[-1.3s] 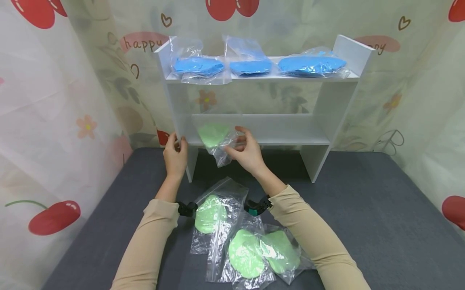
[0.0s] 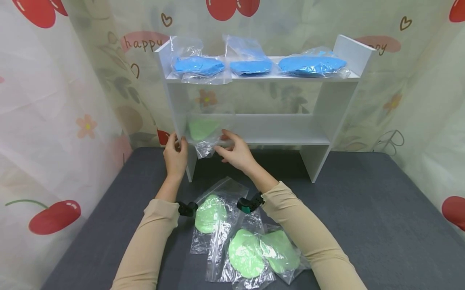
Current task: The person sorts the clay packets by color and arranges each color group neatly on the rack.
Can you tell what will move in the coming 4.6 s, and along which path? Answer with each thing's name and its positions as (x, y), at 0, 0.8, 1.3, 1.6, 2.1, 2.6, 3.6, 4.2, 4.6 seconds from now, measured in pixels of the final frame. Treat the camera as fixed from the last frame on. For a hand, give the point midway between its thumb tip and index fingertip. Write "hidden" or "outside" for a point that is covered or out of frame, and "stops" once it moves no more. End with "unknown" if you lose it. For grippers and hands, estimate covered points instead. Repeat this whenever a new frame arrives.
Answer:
right hand: (219, 138) (216, 138) (218, 142) (220, 146) (226, 157) (235, 175) (262, 212) (271, 223) (272, 226)

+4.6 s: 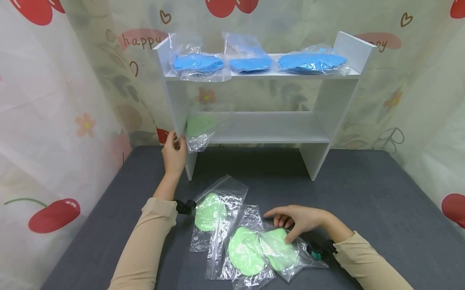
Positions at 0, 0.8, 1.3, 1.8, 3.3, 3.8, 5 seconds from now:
green clay packet in clear bag: (279, 249) (280, 252) (279, 252) (277, 245) (272, 222) (271, 209) (269, 190)
right hand: (272, 225) (270, 226) (269, 232) (268, 220) (272, 207) (275, 195) (279, 177)

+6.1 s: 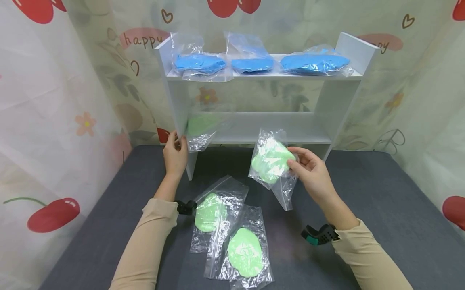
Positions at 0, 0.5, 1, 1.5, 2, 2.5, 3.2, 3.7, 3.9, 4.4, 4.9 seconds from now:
green clay packet in clear bag: (272, 161) (270, 154) (263, 148) (260, 142) (255, 136) (250, 133) (246, 130) (243, 130) (242, 130) (239, 129) (236, 128)
right hand: (286, 155) (284, 149) (278, 141) (273, 134) (267, 127) (263, 122) (257, 121) (257, 122) (255, 123) stops

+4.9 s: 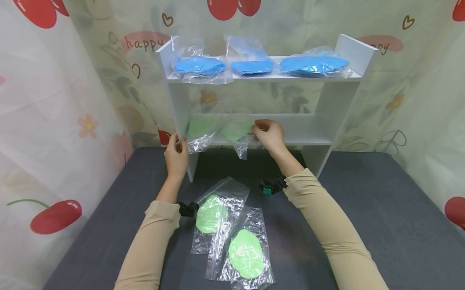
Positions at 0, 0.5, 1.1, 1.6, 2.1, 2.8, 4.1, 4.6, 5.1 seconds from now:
right hand: (253, 125) (254, 125) (259, 128) (265, 134) (264, 151) (262, 179) (254, 199) (247, 209) (243, 224)

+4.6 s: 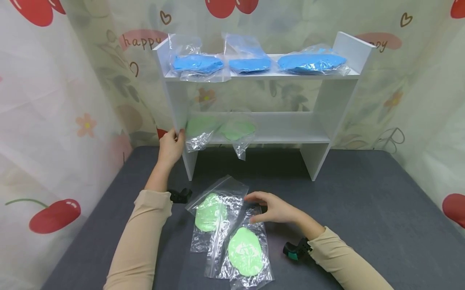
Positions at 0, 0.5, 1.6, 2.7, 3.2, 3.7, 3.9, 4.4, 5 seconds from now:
green clay packet in clear bag: (245, 252) (245, 252) (245, 250) (245, 246) (245, 233) (244, 223) (244, 221) (245, 216) (247, 213)
right hand: (246, 207) (241, 222) (243, 227) (251, 228) (252, 206) (254, 197) (253, 203) (256, 203) (259, 201)

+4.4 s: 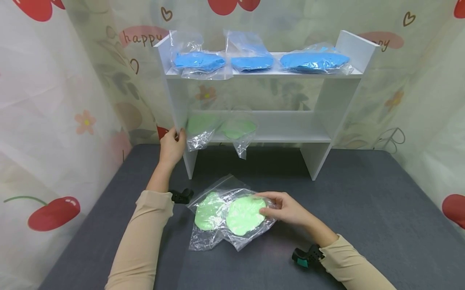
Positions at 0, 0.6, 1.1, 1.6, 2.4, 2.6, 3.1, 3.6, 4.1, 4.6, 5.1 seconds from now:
green clay packet in clear bag: (246, 215) (248, 212) (252, 208) (259, 200) (263, 191) (265, 186) (269, 169) (274, 154) (278, 146) (281, 138) (288, 131)
right hand: (256, 202) (259, 201) (264, 198) (271, 191) (277, 182) (279, 177) (285, 163) (290, 152) (294, 145) (296, 139) (301, 133)

